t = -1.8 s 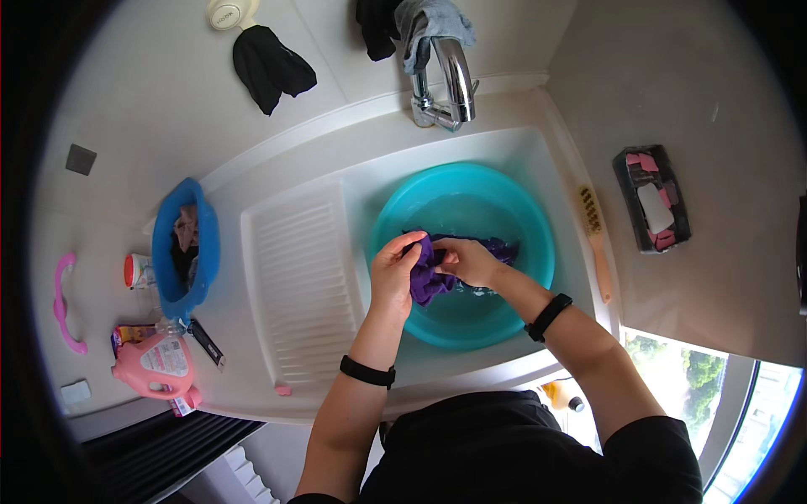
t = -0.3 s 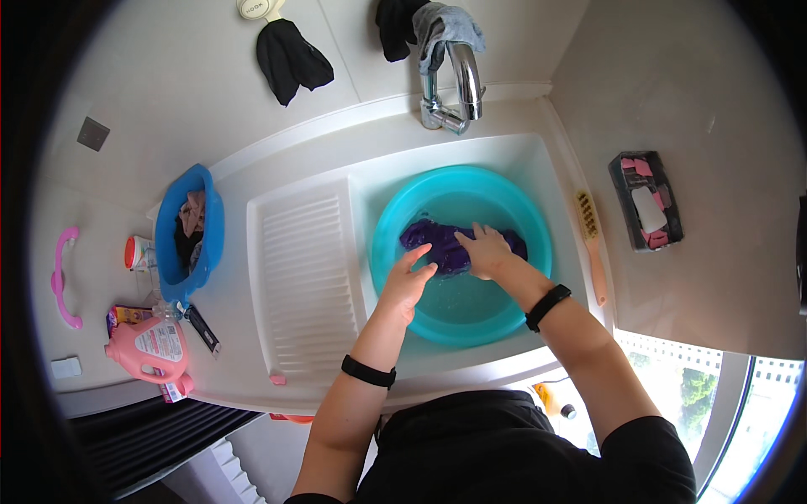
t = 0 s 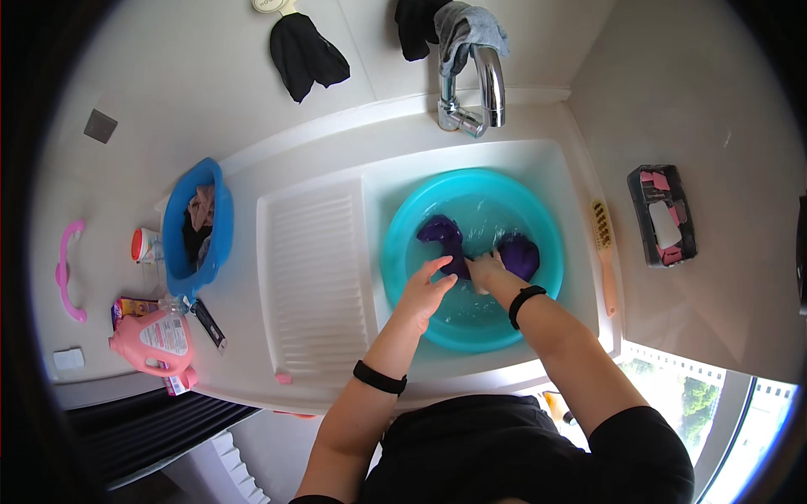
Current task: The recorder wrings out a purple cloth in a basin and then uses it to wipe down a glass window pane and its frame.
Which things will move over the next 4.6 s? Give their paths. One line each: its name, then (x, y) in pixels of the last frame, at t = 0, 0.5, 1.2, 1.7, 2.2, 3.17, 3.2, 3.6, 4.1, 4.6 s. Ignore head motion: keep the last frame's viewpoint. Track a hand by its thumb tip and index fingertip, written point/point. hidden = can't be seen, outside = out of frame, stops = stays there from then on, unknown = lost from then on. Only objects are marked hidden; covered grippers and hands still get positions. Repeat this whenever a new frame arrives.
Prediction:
purple cloth: (464, 262) (454, 254) (445, 256) (447, 273) (451, 290) (459, 280) (458, 279) (451, 303) (458, 308) (466, 314)
left hand: (457, 275)/(451, 255) (478, 278)/(458, 223) (429, 257)/(426, 228) (419, 253)/(426, 230) (443, 252)/(442, 254) (432, 248)/(431, 234) (425, 246)/(428, 228) (452, 264)/(448, 251) (469, 277)/(456, 267) (477, 290)/(463, 278)
right hand: (486, 286)/(463, 252) (459, 272)/(451, 235) (488, 237)/(471, 240) (477, 247)/(443, 257) (443, 301)/(436, 301) (450, 301)/(446, 290) (452, 297)/(445, 289) (460, 292)/(437, 305) (442, 339)/(441, 322) (447, 347)/(446, 333)

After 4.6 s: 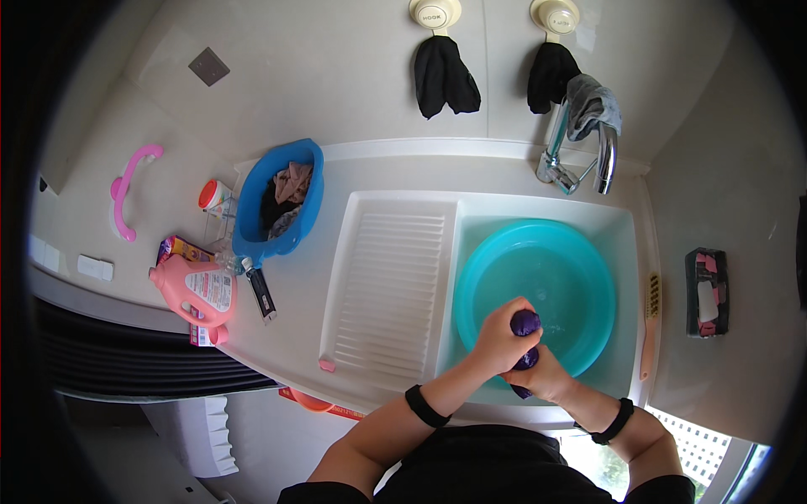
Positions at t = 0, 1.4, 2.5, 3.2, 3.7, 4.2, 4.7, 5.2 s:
purple cloth: (525, 348) (508, 330) (504, 348) (498, 353) (507, 354) (475, 392) (362, 446) (276, 490)
left hand: (540, 329)/(531, 315) (519, 318)/(514, 298) (522, 327)/(514, 330) (508, 317)/(506, 335) (519, 362)/(493, 331) (485, 394)/(458, 364) (375, 466)/(355, 422) (286, 501)/(267, 477)
right hand: (499, 374)/(500, 362) (514, 346)/(525, 291) (489, 379)/(488, 352) (483, 385)/(488, 356) (503, 388)/(525, 326) (487, 419)/(485, 356) (389, 470)/(363, 418) (271, 499)/(272, 469)

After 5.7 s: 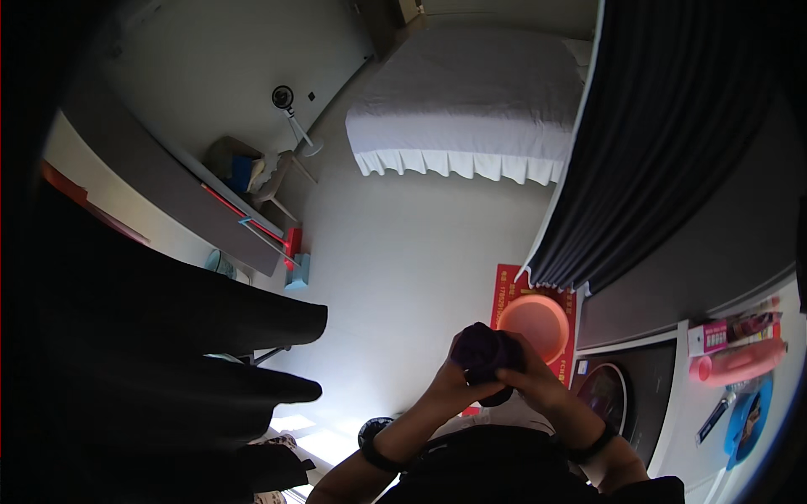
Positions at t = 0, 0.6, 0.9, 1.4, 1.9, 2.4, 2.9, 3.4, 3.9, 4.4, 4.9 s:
purple cloth: (487, 358) (385, 222) (347, 175) (301, 136) (282, 115) (290, 89) (304, 66) (327, 45) (350, 30) (364, 19) (383, 9)
left hand: (501, 381)/(488, 337) (404, 233)/(388, 216) (356, 174)/(347, 167) (310, 132)/(302, 131) (288, 110)/(282, 113) (292, 86)/(293, 87) (306, 65)/(307, 65) (329, 43)/(331, 45) (351, 29)/(353, 30) (366, 18)/(367, 19) (384, 8)/(386, 9)
right hand: (495, 369)/(495, 332) (390, 232)/(386, 203) (359, 185)/(363, 156) (313, 142)/(307, 126) (290, 119)/(285, 108) (289, 92)/(297, 86) (303, 68)/(310, 63) (327, 47)/(333, 42) (348, 32)/(355, 28) (364, 20)/(369, 17) (382, 9)/(387, 8)

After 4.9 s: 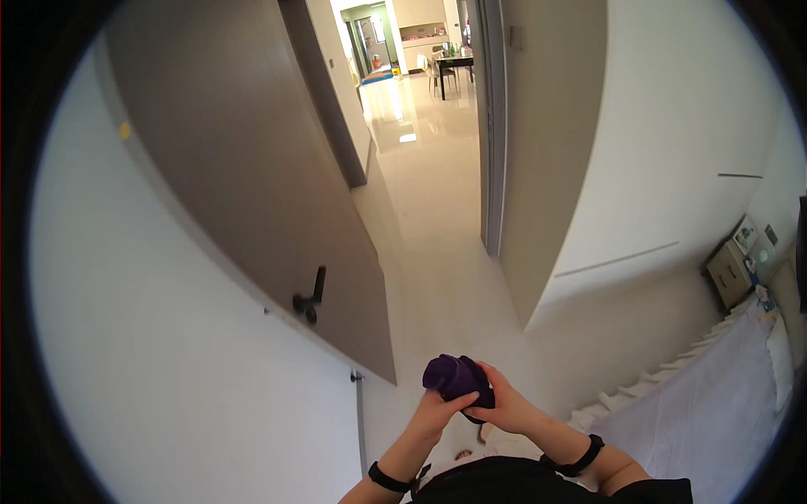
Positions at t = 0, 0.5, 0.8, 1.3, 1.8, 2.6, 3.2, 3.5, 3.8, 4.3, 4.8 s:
purple cloth: (458, 381) (409, 222) (401, 172) (398, 126) (390, 106) (392, 74) (390, 69) (390, 66) (389, 64) (384, 61) (383, 59)
left hand: (477, 394)/(466, 368) (423, 225)/(415, 219) (410, 172)/(406, 169) (405, 127)/(403, 127) (396, 106)/(393, 107) (397, 76)/(388, 74) (392, 69)/(387, 71) (392, 66)/(388, 67) (391, 65)/(386, 66) (387, 62)/(382, 64) (385, 60)/(381, 61)
right hand: (466, 407)/(472, 360) (419, 233)/(418, 208) (408, 180)/(409, 163) (402, 130)/(405, 121) (394, 107)/(394, 103) (394, 78)/(396, 68) (390, 72)/(389, 64) (390, 68)/(388, 62) (389, 66)/(386, 61) (387, 62)/(382, 58) (384, 60)/(381, 56)

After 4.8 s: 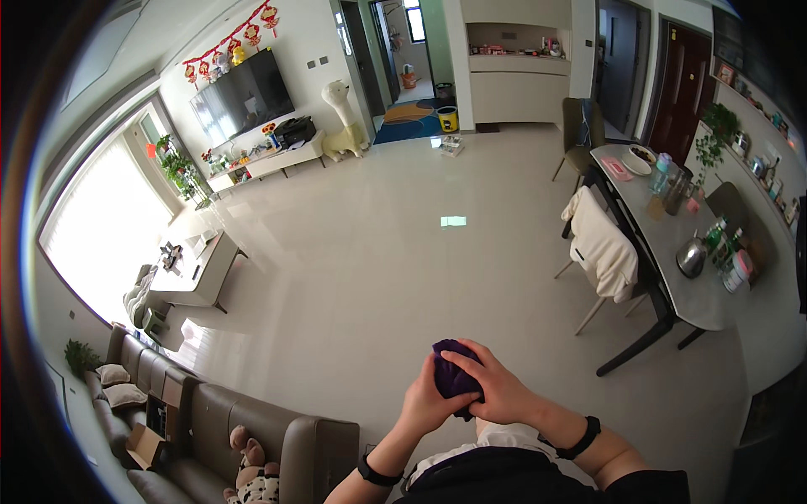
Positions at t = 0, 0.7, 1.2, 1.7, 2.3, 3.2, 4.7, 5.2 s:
purple cloth: (456, 372) (407, 183) (402, 132) (389, 109) (393, 87) (393, 73) (393, 52) (384, 44)
left hand: (476, 392)/(444, 354) (418, 190)/(401, 183) (407, 136)/(398, 135) (395, 110)/(386, 112) (397, 89)/(392, 89) (396, 73)/(393, 75) (392, 52)/(389, 52) (380, 44)/(375, 42)
right hand: (468, 398)/(446, 349) (417, 192)/(399, 168) (407, 136)/(396, 122) (394, 112)/(384, 102) (395, 89)/(390, 82) (395, 73)/(392, 69) (394, 54)/(393, 50) (385, 47)/(383, 42)

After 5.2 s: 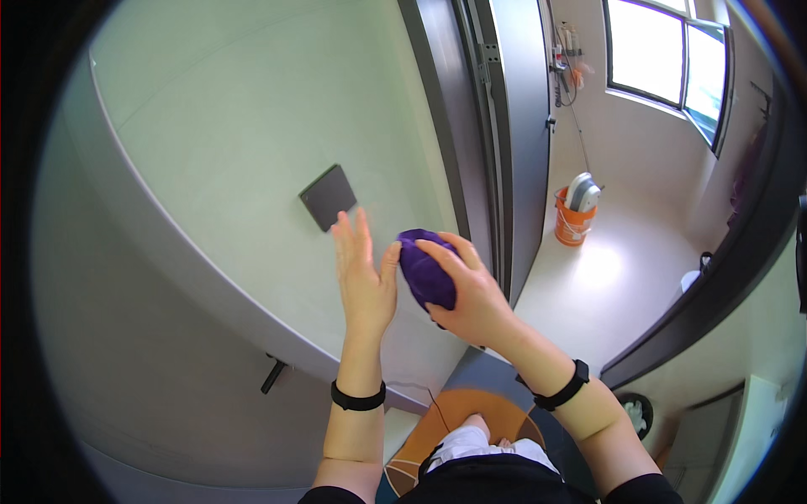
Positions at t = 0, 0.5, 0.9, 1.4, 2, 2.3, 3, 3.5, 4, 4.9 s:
purple cloth: (427, 268) (431, 225) (540, 212) (597, 170) (635, 153) (651, 144) (649, 121) (661, 117) (675, 106) (686, 120)
left hand: (395, 242)/(353, 210) (410, 207)/(368, 185) (545, 224)/(526, 203) (599, 169)/(591, 164) (636, 153)/(633, 150) (648, 145)/(647, 147) (641, 128)/(640, 124) (660, 117)/(661, 117) (667, 114)/(667, 113) (681, 118)/(684, 120)
right hand: (434, 302)/(421, 244) (441, 253)/(427, 203) (539, 230)/(542, 192) (599, 179)/(604, 151) (642, 159)/(645, 153) (661, 142)/(660, 140) (657, 115)/(655, 116) (661, 117)/(666, 113) (676, 110)/(679, 103) (685, 121)/(686, 119)

